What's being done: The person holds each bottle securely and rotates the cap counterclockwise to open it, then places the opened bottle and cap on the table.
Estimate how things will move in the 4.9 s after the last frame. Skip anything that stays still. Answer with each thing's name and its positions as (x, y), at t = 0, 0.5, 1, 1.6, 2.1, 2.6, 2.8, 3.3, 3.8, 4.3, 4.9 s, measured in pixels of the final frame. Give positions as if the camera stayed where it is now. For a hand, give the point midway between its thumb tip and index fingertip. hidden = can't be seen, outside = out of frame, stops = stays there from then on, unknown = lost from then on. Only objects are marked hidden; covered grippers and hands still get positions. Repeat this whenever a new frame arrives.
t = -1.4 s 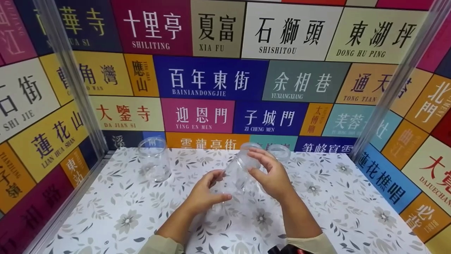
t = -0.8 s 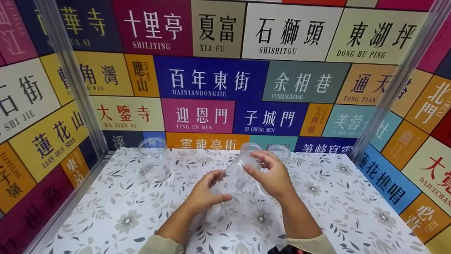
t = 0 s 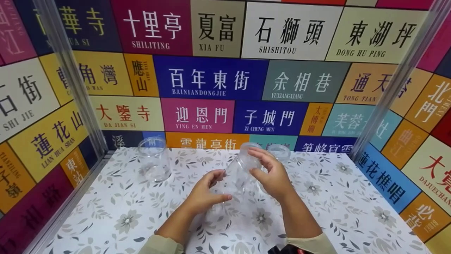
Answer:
tall clear plastic bottle: (231, 179) (231, 179) (231, 179) (231, 179) (231, 179) (230, 178) (228, 177) (220, 173) (208, 165) (193, 161) (188, 158)
clear plastic screw cap: (249, 158) (250, 158) (249, 159) (250, 158) (249, 160) (251, 157) (250, 156) (266, 158) (286, 155) (307, 158) (327, 170)
right hand: (254, 157) (252, 155) (252, 158) (253, 155) (250, 158) (254, 155) (254, 154) (265, 153) (286, 150) (310, 151) (331, 161)

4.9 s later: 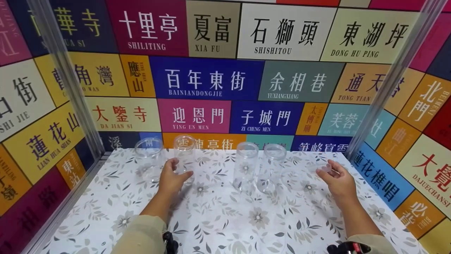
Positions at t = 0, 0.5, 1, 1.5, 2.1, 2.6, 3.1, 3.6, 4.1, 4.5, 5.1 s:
clear plastic screw cap: (323, 169) (321, 178) (316, 182) stops
right hand: (326, 160) (327, 171) (326, 178) (326, 178) (326, 171) (316, 164) (311, 156) (303, 154) (296, 148) (289, 147) (277, 147)

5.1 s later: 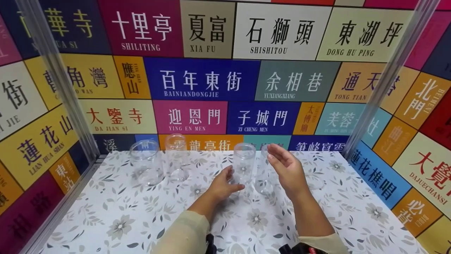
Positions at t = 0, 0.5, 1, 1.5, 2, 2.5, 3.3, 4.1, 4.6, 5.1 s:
slim clear plastic bottle: (242, 169) (240, 169) (236, 168) (232, 170) (229, 171) (227, 171) (223, 171) stops
clear plastic screw cap: (245, 147) (243, 148) (241, 148) (240, 149) (240, 150) (241, 150) (237, 152) (238, 155) stops
left hand: (242, 172) (241, 173) (238, 172) (236, 172) (229, 173) (227, 171) stops
right hand: (274, 147) (268, 148) (256, 145) (248, 146) (248, 148) (251, 148) (246, 150) (249, 150) (244, 153) (243, 154)

